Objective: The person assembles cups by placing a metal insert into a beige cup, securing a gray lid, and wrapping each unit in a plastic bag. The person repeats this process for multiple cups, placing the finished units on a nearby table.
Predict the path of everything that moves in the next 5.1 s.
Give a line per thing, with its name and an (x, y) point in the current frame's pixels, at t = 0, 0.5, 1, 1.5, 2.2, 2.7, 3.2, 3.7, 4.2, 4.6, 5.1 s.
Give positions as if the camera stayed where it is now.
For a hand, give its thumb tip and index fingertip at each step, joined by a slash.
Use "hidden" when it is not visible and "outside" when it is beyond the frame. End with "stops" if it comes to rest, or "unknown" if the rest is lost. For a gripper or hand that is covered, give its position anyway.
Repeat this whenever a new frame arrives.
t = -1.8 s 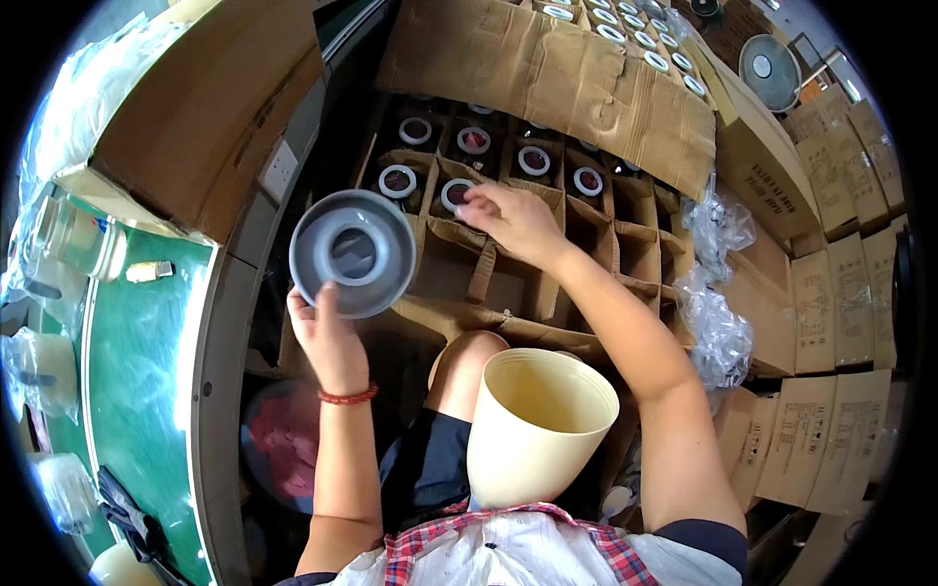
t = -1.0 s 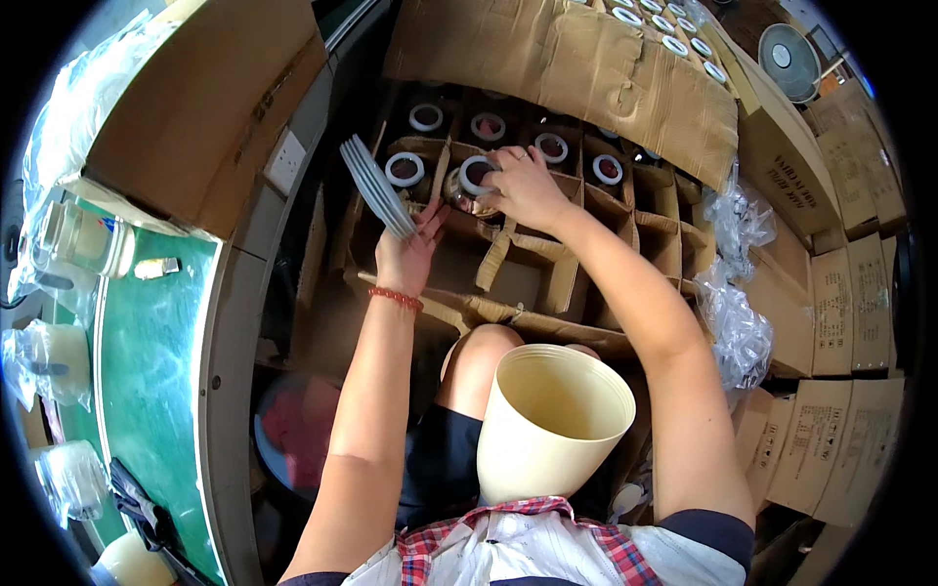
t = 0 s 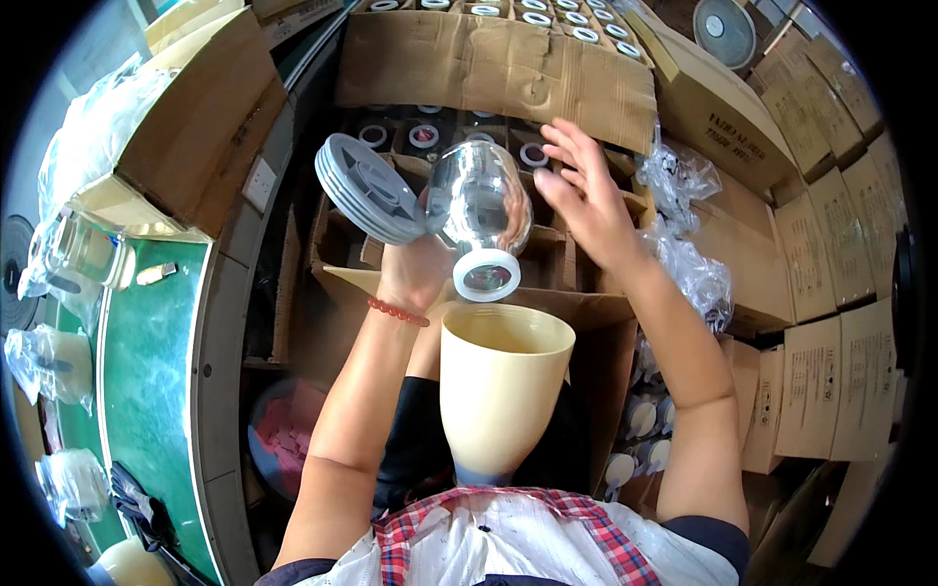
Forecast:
gray round lid: (371, 189) (421, 213) (393, 257) (404, 226) (407, 231) (519, 255) (527, 331) (512, 334) (515, 344) (543, 335) (542, 338)
beige cup: (501, 390) (501, 390) (501, 390) (501, 390) (501, 390) (501, 390) (503, 410) (501, 415) (498, 420) (517, 417) (518, 402)
shiny silver flask insert: (479, 212) (516, 260) (515, 328) (501, 320) (517, 327) (527, 332) hidden hidden hidden hidden hidden
left hand: (413, 184)/(467, 173) (456, 228)/(478, 218) (353, 267)/(376, 258) (356, 252)/(369, 233) (357, 268)/(359, 240) (453, 271)/(472, 242) (452, 320)/(480, 332) (459, 326)/(485, 337) (464, 355)/(485, 359) (580, 373)/(588, 348) (487, 323)/(509, 328)
right hand: (539, 185)/(550, 129) (547, 206)/(524, 197) (548, 350)/(520, 325) (483, 349)/(534, 324) (529, 365)/(509, 330) (595, 244)/(546, 228) (594, 361)/(558, 342) (544, 361)/(532, 345) (555, 369)/(540, 368) (556, 255)/(496, 278) (600, 296)/(567, 296)

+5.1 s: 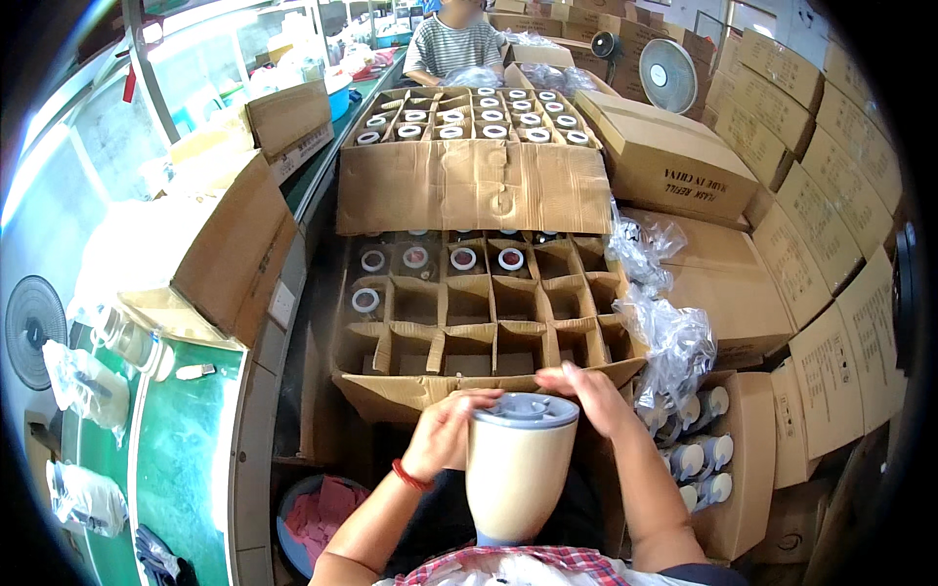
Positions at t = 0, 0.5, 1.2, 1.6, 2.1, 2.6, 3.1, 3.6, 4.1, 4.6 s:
gray round lid: (523, 410) (515, 429) (520, 428) (544, 411) (520, 435) (504, 445) (523, 432) (522, 432) (522, 463) (552, 557)
beige cup: (517, 470) (513, 488) (517, 482) (530, 482) (508, 479) (503, 479) (528, 470) (517, 467) (513, 513) (544, 575)
left hand: (473, 402)/(493, 406) (463, 419)/(487, 435) (463, 418)/(486, 430) (559, 425)/(560, 408) (450, 404)/(475, 425) (452, 412)/(475, 427) (530, 425)/(536, 417) (478, 402)/(498, 406) (447, 385)/(478, 389) (572, 467)/(591, 481)
right hand: (567, 366)/(544, 374) (548, 413)/(530, 395) (555, 403)/(526, 400) (519, 361)/(478, 392) (570, 402)/(541, 391) (547, 394)/(518, 395) (520, 358)/(471, 377) (552, 361)/(516, 380) (554, 447)/(524, 433) (586, 565)/(590, 550)

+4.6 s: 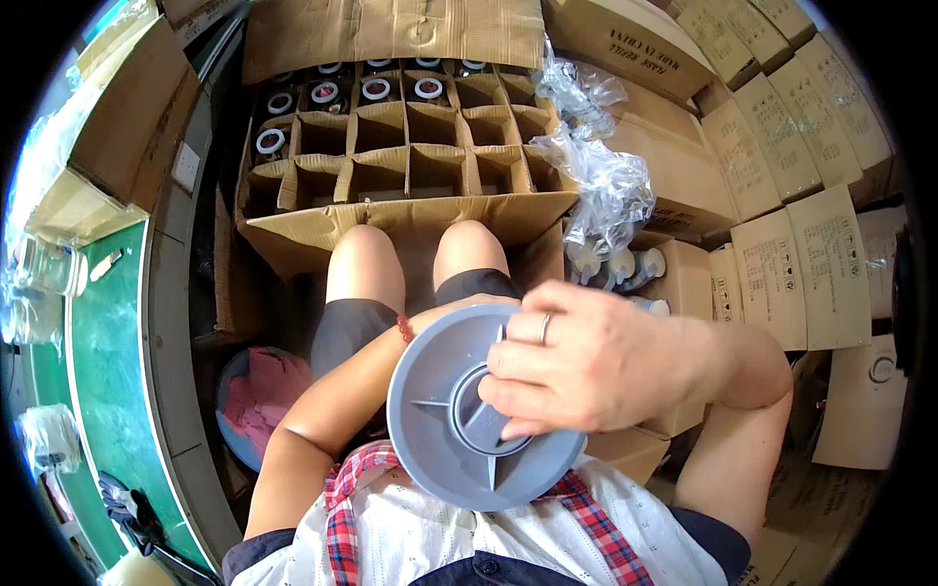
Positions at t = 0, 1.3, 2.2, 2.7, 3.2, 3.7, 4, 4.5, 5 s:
gray round lid: (485, 407) (422, 234) (422, 234) (422, 234) (422, 234) (395, 207) hidden hidden hidden
beige cup: (481, 432) (423, 307) (423, 307) (423, 307) (423, 307) (403, 296) (214, 333) (65, 477) (47, 454)
clear plastic bag: (594, 176) (584, 154) (512, 125) (481, 177) (452, 226) (399, 259) (207, 354) (57, 480) hidden
left hand: (497, 296)/(520, 316) (537, 153)/(520, 126) (416, 151)/(413, 139) (344, 256)/(346, 251) (328, 354)/(333, 365) (350, 390)/(359, 370) (254, 435)/(231, 408) unknown
right hand: (527, 412)/(529, 390) (581, 188)/(588, 150) (494, 217)/(517, 158) (501, 271)/(500, 261) (492, 366)/(488, 361) (574, 393)/(572, 353) (575, 385)/(586, 352) (584, 333)/(594, 290) (595, 309)/(630, 248)

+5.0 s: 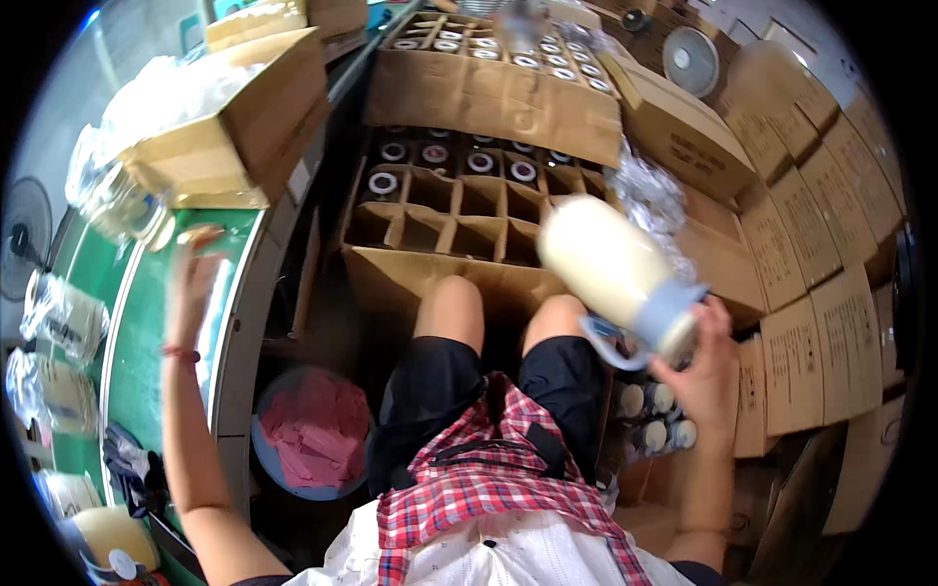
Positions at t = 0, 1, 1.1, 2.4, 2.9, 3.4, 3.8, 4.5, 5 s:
beige cup: (616, 274) (481, 370) (475, 367) (507, 354) stops
gray round lid: hidden (535, 285) (536, 283) (459, 196) (467, 192) (486, 186) (468, 193) (403, 196) (503, 214)
left hand: (213, 264)/(208, 237) (603, 386)/(599, 296) (613, 391)/(611, 301) (438, 177)/(428, 206) (468, 185)/(444, 204) (487, 192)/(463, 203) (454, 190)/(444, 204) (438, 204)/(447, 210) (490, 214)/(502, 224)
right hand: (654, 365)/(687, 312) (487, 229)/(452, 238) (475, 230)/(442, 239) (476, 231)/(477, 165) (483, 214)/(477, 193) (495, 180)/(483, 213) (481, 227)/(488, 176) (522, 191)/(523, 182) (525, 182)/(526, 173)

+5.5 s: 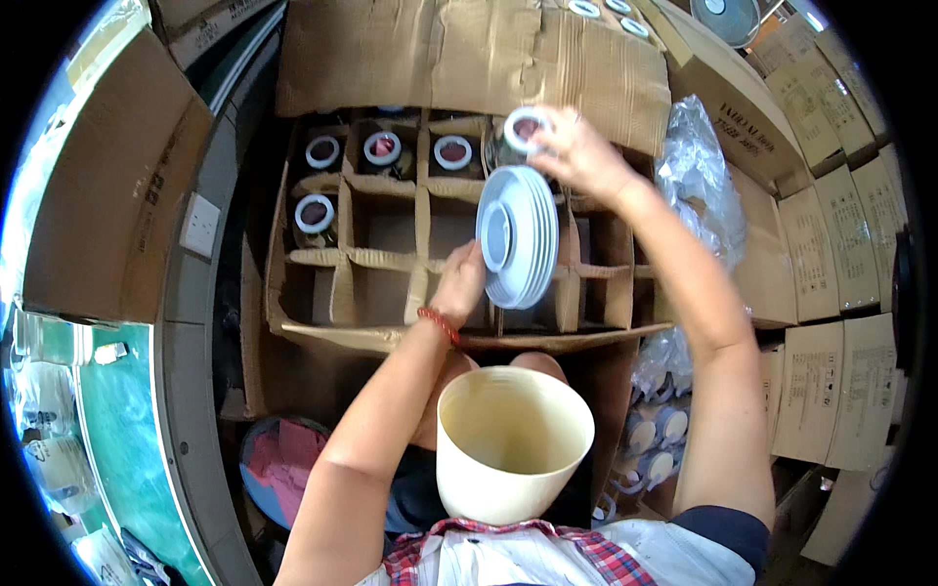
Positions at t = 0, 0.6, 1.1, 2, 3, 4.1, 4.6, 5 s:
beige cup: (511, 444) (511, 444) (511, 444) (511, 444) (511, 444) (511, 444) (483, 474) (499, 472)
gray round lid: (517, 237) (354, 240) (368, 243) (362, 283) (524, 355) (535, 418) (521, 436) (533, 433)
shiny silver flask insert: (523, 138) (503, 267) (513, 304) (508, 437) (514, 432) hidden hidden hidden
left hand: (478, 236)/(500, 247) (415, 214)/(497, 206) (441, 243)/(495, 232) (335, 326)/(353, 312) (455, 386)/(474, 325) (472, 439)/(499, 400) (441, 439)/(483, 420) (450, 429)/(489, 414)
right hand: (537, 159)/(539, 146) (536, 359)/(518, 345) (562, 207)/(531, 231) (537, 450)/(506, 412) (621, 362)/(565, 326) (608, 328)/(542, 340) (574, 447)/(536, 387) (588, 423)/(532, 401)

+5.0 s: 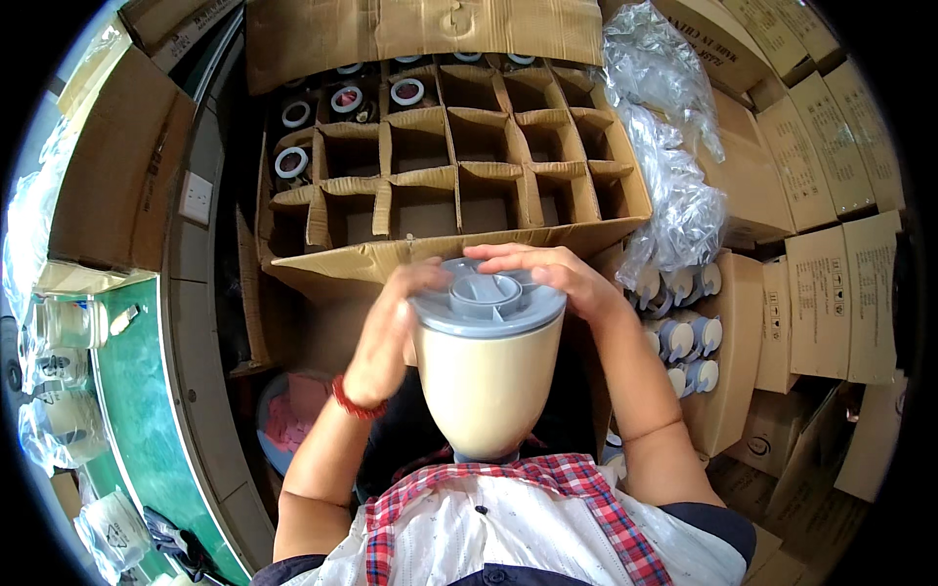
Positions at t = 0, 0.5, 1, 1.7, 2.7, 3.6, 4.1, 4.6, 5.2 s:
beige cup: (487, 378) (488, 387) (486, 395) (485, 369) (488, 380) (479, 376) (468, 372) (475, 375) (484, 372)
gray round lid: (487, 297) (493, 306) (484, 312) (490, 327) (483, 298) (488, 296) (472, 298) (483, 306) (495, 307)
left hand: (398, 293)/(444, 289) (430, 327)/(454, 310) (405, 347)/(439, 318) (564, 385)/(577, 331) (411, 315)/(451, 292) (428, 312)/(457, 304) (389, 278)/(427, 284) (427, 327)/(451, 325) (461, 332)/(479, 329)
right hand: (536, 275)/(486, 273) (463, 180)/(425, 185) (369, 246)/(348, 253) (368, 314)/(360, 319) (521, 224)/(464, 246) (505, 248)/(449, 237) (534, 265)/(472, 248) (504, 266)/(470, 271) (513, 255)/(475, 267)

